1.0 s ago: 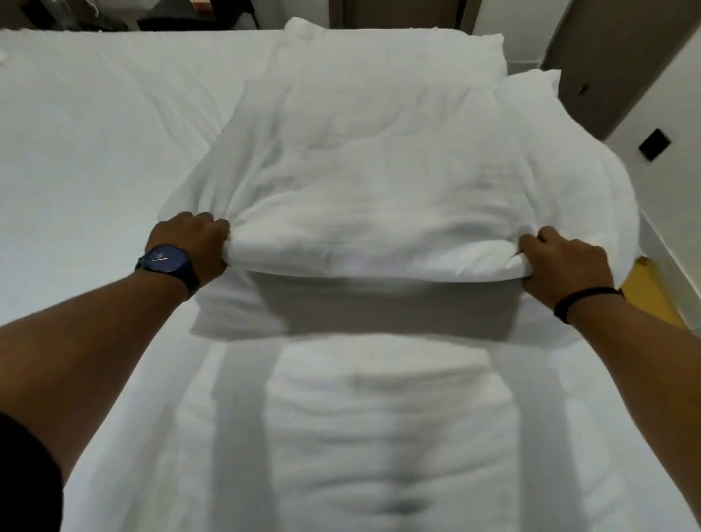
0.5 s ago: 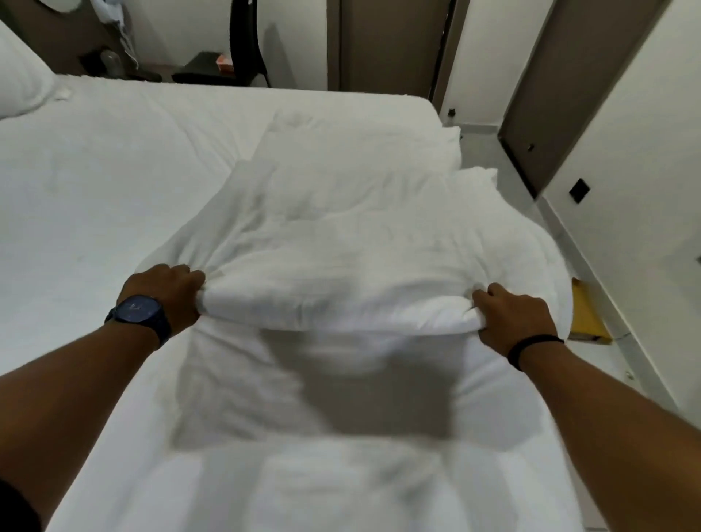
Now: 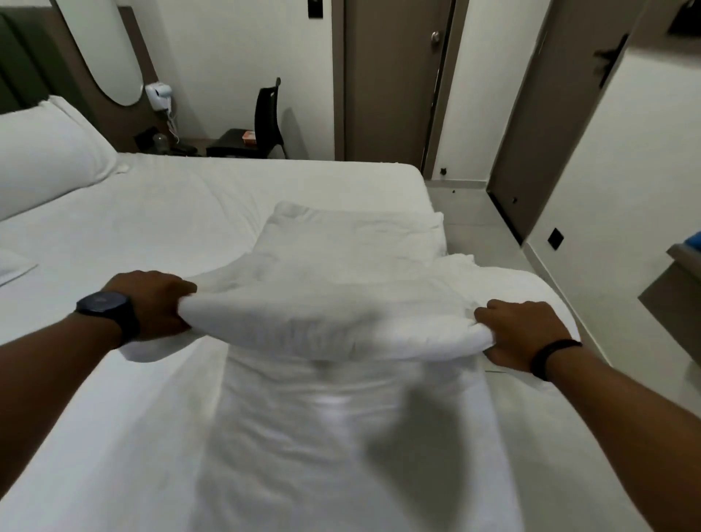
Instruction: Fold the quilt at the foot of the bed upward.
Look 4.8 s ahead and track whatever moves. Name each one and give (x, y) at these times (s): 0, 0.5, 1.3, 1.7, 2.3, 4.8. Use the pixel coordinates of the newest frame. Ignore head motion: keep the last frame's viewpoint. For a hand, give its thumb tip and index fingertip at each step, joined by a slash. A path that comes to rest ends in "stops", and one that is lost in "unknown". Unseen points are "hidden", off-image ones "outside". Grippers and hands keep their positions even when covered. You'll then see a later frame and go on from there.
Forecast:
white folded quilt: (350, 318) (348, 180) (348, 228) (349, 235) (341, 295) outside
left hand: (200, 325)/(188, 313) (286, 170)/(259, 132) (281, 266)/(285, 223) (276, 274)/(274, 268) (261, 371)/(261, 358) outside
right hand: (487, 348)/(487, 333) (413, 182)/(418, 147) (361, 270)/(360, 238) (366, 277)/(363, 266) (378, 352)/(368, 334) (112, 242)/(115, 254)

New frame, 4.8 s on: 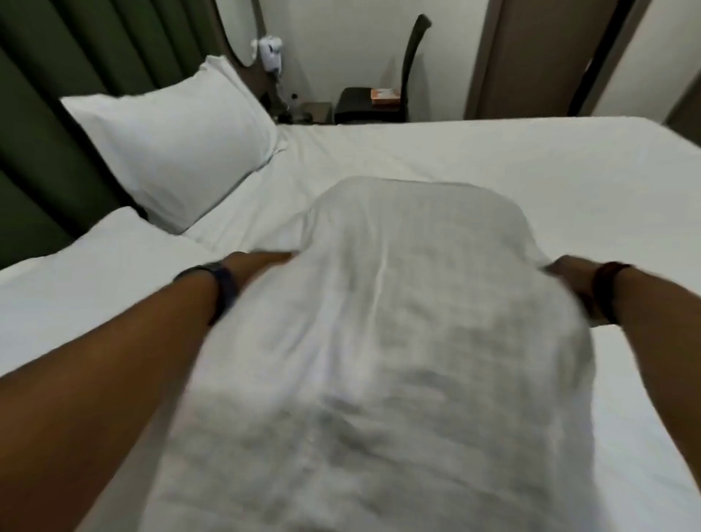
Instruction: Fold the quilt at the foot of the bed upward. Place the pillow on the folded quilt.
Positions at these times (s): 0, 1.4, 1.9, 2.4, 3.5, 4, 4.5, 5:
white folded quilt: (383, 362) (268, 314) (268, 314) hidden (336, 372) (204, 362) (76, 352) (83, 351)
white pillow: (88, 285) (38, 330) (48, 221) (483, 287) (528, 344) stops
left hand: (297, 259)/(276, 262) (72, 255)/(63, 282) unknown
right hand: (535, 271)/(528, 287) (131, 323)/(202, 322) (178, 158)/(228, 167) (584, 167)/(604, 190) (436, 343)/(463, 351) unknown

